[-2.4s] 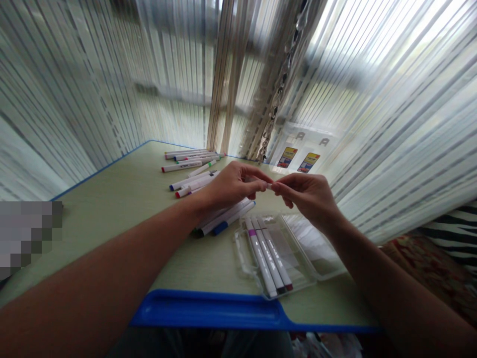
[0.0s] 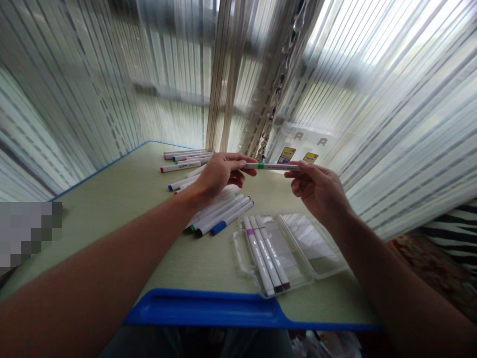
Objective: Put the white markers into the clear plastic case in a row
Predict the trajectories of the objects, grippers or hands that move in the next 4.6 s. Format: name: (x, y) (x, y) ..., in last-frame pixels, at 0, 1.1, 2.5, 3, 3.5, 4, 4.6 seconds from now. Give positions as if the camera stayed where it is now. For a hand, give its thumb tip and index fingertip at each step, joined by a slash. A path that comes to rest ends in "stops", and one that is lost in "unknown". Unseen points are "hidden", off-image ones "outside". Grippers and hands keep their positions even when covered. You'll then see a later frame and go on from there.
white marker with green band: (271, 167) (273, 184) (273, 185) (264, 175) (262, 169) (266, 165) (275, 164)
left hand: (249, 166)/(258, 165) (262, 179)/(263, 178) (262, 181)/(265, 180) (250, 171)/(254, 167) (248, 164)/(250, 164) (245, 158)/(252, 160) (252, 163)/(259, 161)
right hand: (297, 162)/(290, 166) (270, 183)/(274, 187) (270, 185)/(267, 186) (272, 184)/(269, 180) (280, 174)/(275, 172) (288, 167)/(280, 167) (295, 164)/(290, 166)

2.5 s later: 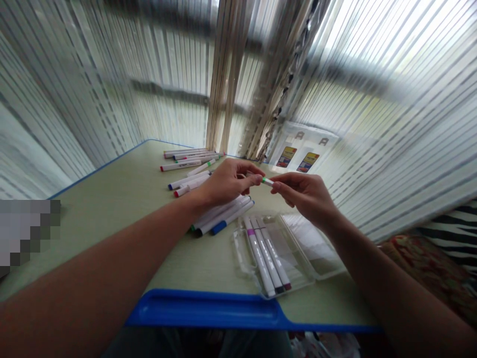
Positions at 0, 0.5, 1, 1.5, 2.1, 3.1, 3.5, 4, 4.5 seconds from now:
white marker with green band: (274, 185) (265, 174) (264, 169) (267, 165) (276, 164) (272, 186) (270, 188) (266, 178) (262, 170)
left hand: (264, 181)/(266, 180) (251, 170)/(255, 167) (249, 163)/(251, 163) (246, 158)/(254, 160) (253, 163)/(260, 160) (270, 189)/(266, 189) (271, 190)/(271, 191) (260, 169)/(261, 179) (249, 159)/(246, 163)
right hand: (272, 185)/(269, 186) (273, 184)/(270, 180) (282, 174)/(276, 171) (290, 167)/(281, 167) (296, 164)/(291, 166) (269, 190)/(273, 189) (265, 193)/(271, 193) (274, 183)/(271, 185) (283, 177)/(273, 172)

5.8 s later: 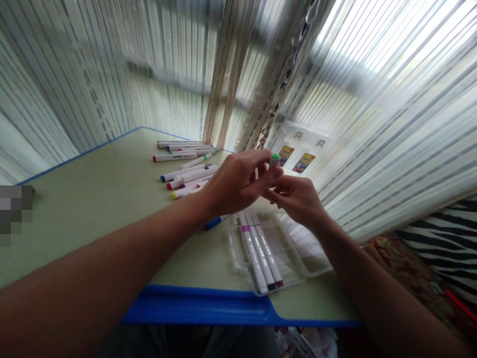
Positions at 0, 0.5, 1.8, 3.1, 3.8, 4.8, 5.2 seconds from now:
white marker with green band: (271, 171) (280, 189) (265, 161) (270, 184) (270, 190) (281, 176) (275, 172)
left hand: (281, 172)/(275, 178) (288, 199)/(289, 197) (249, 146)/(252, 151) (268, 190)/(269, 190) (270, 190)/(270, 191) (267, 186)/(268, 184) (267, 179)/(266, 176)
right hand: (260, 195)/(263, 192) (261, 192)/(269, 195) (279, 173)/(280, 173) (272, 191)/(274, 185) (269, 197)/(271, 190) (292, 170)/(296, 173) (299, 163)/(299, 171)

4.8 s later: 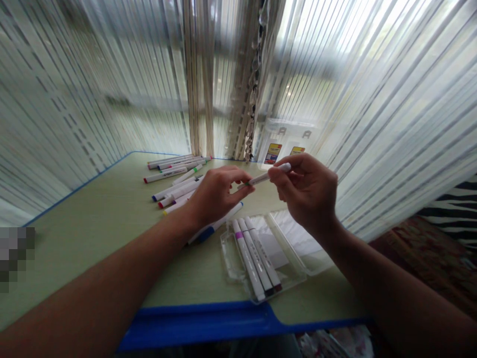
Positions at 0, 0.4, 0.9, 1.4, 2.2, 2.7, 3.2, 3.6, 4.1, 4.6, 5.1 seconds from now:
white marker with green band: (263, 177) (259, 174) (253, 176) (264, 198) (265, 219) (271, 248) (266, 245) (263, 242) (261, 243) (263, 251) (263, 251)
left hand: (254, 189)/(255, 187) (252, 183)/(252, 179) (245, 167)/(243, 180) (250, 178)/(253, 184) (255, 191)/(258, 187) (264, 201)/(269, 200) (302, 265)/(293, 251) (289, 290)/(290, 284) (288, 291)/(292, 290) (310, 278)/(304, 266) (204, 168)/(205, 171)
right hand: (269, 171)/(275, 172) (279, 161)/(282, 168) (263, 171)/(265, 188) (253, 187)/(250, 193) (254, 211)/(247, 200) (257, 223)/(260, 219) (268, 224)/(260, 223) (261, 238)/(251, 221) (259, 238)/(251, 221) (255, 207)/(257, 209) (254, 203)/(256, 208)

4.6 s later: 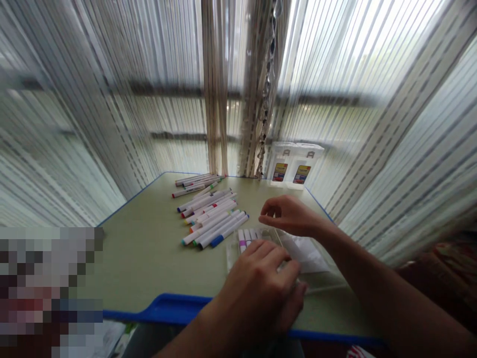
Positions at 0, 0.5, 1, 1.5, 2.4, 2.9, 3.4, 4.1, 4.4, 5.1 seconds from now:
white marker with green band: (206, 190) (206, 190) (206, 190) (205, 181) (247, 181) (258, 180) (266, 182) (264, 185) (261, 185) (254, 188)
left hand: (302, 285)/(299, 275) (219, 186)/(220, 187) (202, 193)/(201, 194) (206, 184)/(204, 187) (261, 190)/(259, 193) (250, 181)/(250, 177) (250, 187)/(256, 180) (251, 192)/(254, 185) (249, 188)/(251, 186) (250, 190)/(249, 193)
right hand: (261, 220)/(263, 222) (259, 216)/(262, 221) (258, 218)/(261, 223) (258, 214)/(260, 219) (255, 199)/(256, 200) (278, 180)/(278, 184) (284, 176)/(282, 179) (283, 178)/(282, 181) (283, 178)/(282, 183) (275, 184)/(273, 187)

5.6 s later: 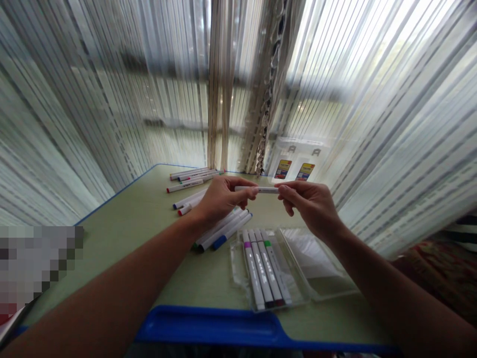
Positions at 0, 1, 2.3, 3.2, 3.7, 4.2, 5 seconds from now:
white marker with green band: (262, 190) (268, 193) (260, 182) (268, 182) (262, 185) (270, 194) (272, 197)
left hand: (263, 192)/(261, 192) (259, 190)/(262, 193) (245, 177)/(251, 180) (251, 182)/(257, 181) (256, 188)/(259, 186) (268, 199)/(266, 197) (262, 196)/(265, 196)
right hand: (279, 188)/(275, 191) (271, 195)/(271, 197) (283, 185)/(279, 180) (290, 178)/(288, 179) (285, 182)/(282, 182) (271, 198)/(273, 195) (269, 199)/(270, 200)

